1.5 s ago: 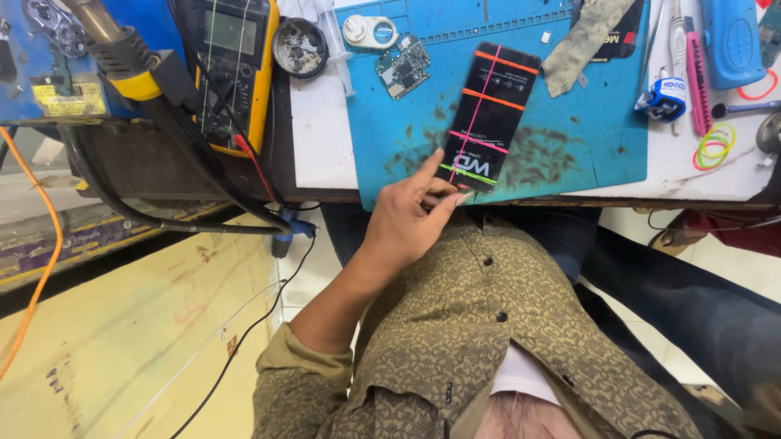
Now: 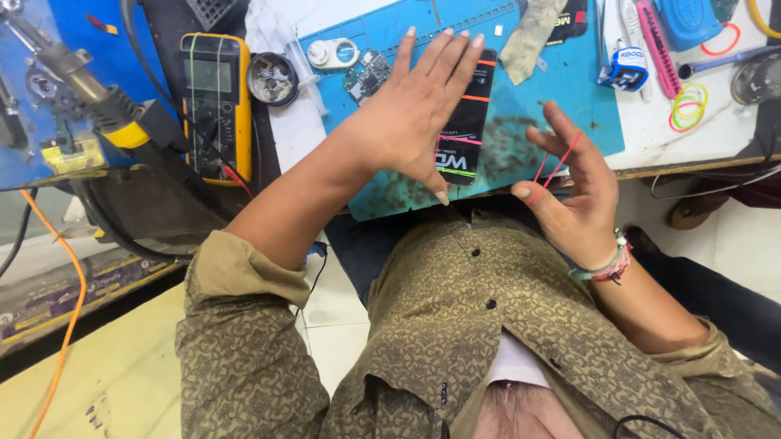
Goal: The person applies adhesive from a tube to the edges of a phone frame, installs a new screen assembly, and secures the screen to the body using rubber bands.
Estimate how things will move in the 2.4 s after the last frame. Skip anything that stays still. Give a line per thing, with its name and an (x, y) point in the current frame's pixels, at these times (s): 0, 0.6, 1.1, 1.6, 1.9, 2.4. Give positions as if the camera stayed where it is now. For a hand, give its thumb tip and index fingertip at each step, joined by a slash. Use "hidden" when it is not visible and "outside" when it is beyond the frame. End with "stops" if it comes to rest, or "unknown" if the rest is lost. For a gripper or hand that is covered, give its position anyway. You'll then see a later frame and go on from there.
black phone wrapped in rubber bands: (461, 117) (464, 120) (489, 130) (416, 33) (428, 46) (483, 174)
pink rubber band: (556, 160) (516, 110) (499, 76) (477, 112) (539, 133) (496, 141)
left hand: (439, 200)/(472, 41) (457, 204)/(478, 45) (481, 213)/(522, 66) (458, 71)/outside (480, 97)/(419, 0) (464, 250)/(512, 107)
right hand: (511, 190)/(556, 115) (474, 144)/(525, 57) (485, 144)/(489, 40) (552, 208)/(529, 216) (660, 199)/(579, 121) (497, 153)/(493, 75)

